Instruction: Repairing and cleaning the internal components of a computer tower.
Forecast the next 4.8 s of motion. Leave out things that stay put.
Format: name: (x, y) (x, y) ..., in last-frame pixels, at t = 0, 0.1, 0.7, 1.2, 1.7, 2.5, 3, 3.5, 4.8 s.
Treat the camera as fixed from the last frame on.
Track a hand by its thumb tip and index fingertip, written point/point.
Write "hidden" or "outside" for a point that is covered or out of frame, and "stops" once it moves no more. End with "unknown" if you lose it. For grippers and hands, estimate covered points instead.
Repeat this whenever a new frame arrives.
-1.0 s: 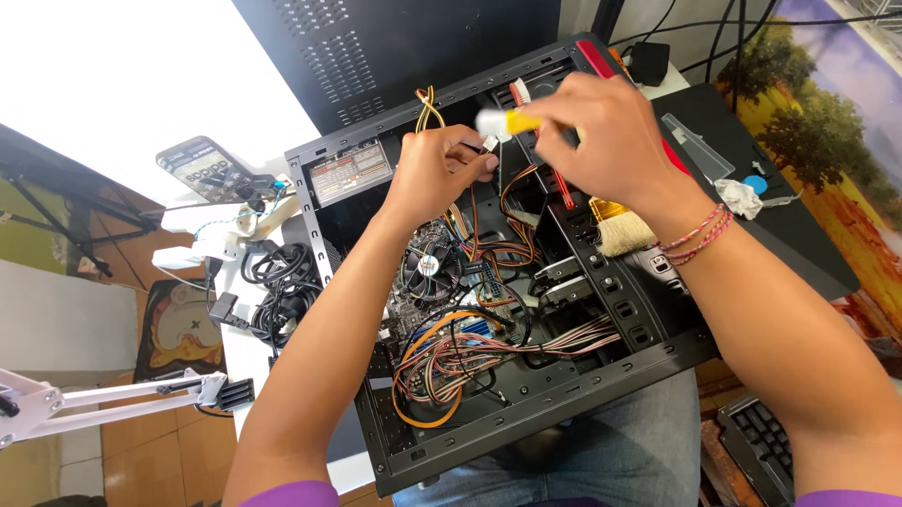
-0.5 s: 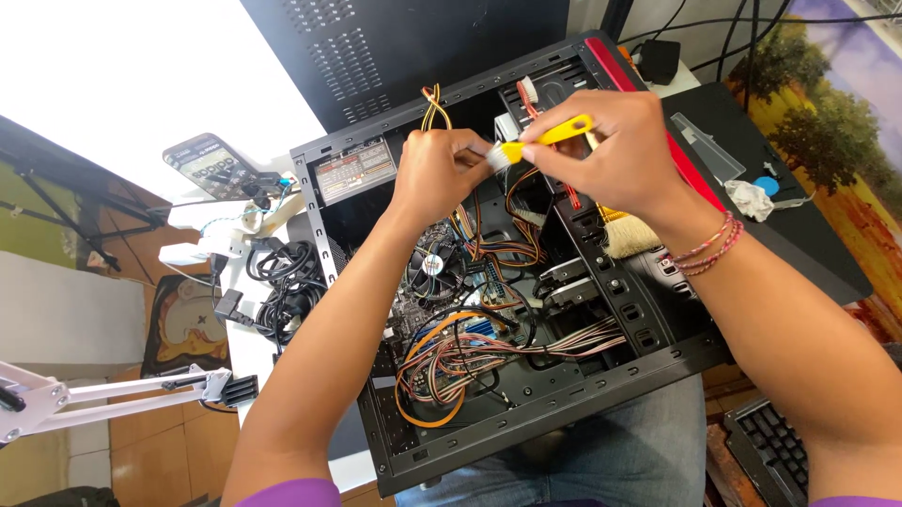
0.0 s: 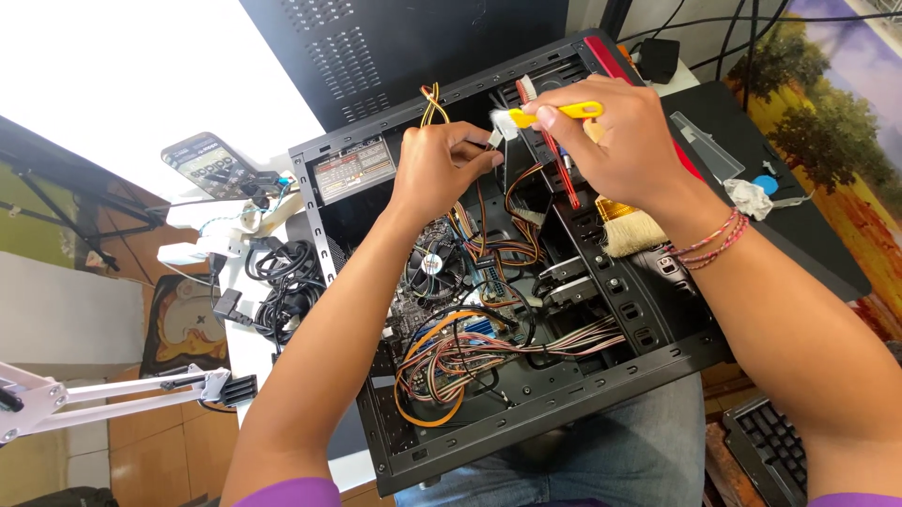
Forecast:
small yellow brush with white bristles: (547, 114) (541, 125) (536, 134) (548, 118) (544, 125) (548, 117) stops
left hand: (498, 157)/(487, 143) (496, 155)/(490, 141) (498, 156)/(491, 143) (497, 154)/(490, 144) (495, 157)/(488, 145) (494, 155)/(495, 148) (491, 152)/(499, 149) (489, 141)/(506, 146) (492, 143)/(513, 143)
right hand: (543, 112)/(532, 103) (539, 127)/(528, 119) (532, 140)/(520, 130) (546, 118)/(530, 112) (541, 125)/(528, 116) (549, 118)/(535, 111) (543, 123)/(537, 116) (541, 126)/(531, 112) (551, 119)/(540, 107)

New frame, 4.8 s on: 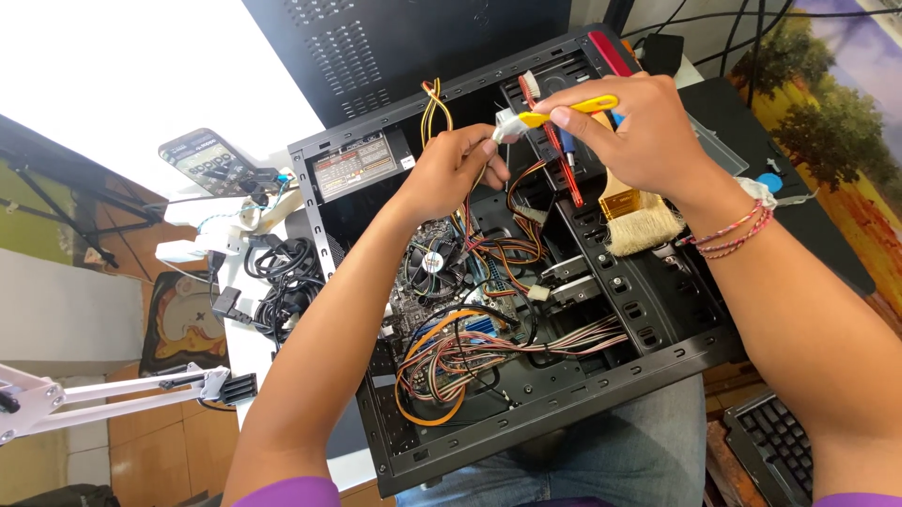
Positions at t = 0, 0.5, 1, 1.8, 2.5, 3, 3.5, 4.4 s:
small yellow brush with white bristles: (557, 114) (557, 116) (581, 88) (569, 108) (590, 91) (580, 94) (572, 92) (565, 104)
power cable with white connector: (496, 138) (498, 139) (502, 146) (505, 148) (525, 149) (515, 140) (505, 130) (507, 133)
left hand: (494, 140)/(514, 139) (494, 143)/(509, 149) (503, 154)/(508, 150) (509, 157)/(500, 155) (516, 158)/(508, 158) (520, 152)/(509, 138) (506, 142)/(497, 127) (507, 150)/(500, 130)
right hand: (554, 115)/(544, 104) (554, 119)/(542, 106) (578, 90)/(572, 84) (567, 104)/(555, 109) (589, 72)/(577, 90) (581, 83)/(568, 92) (573, 88)/(560, 89) (566, 101)/(561, 95)

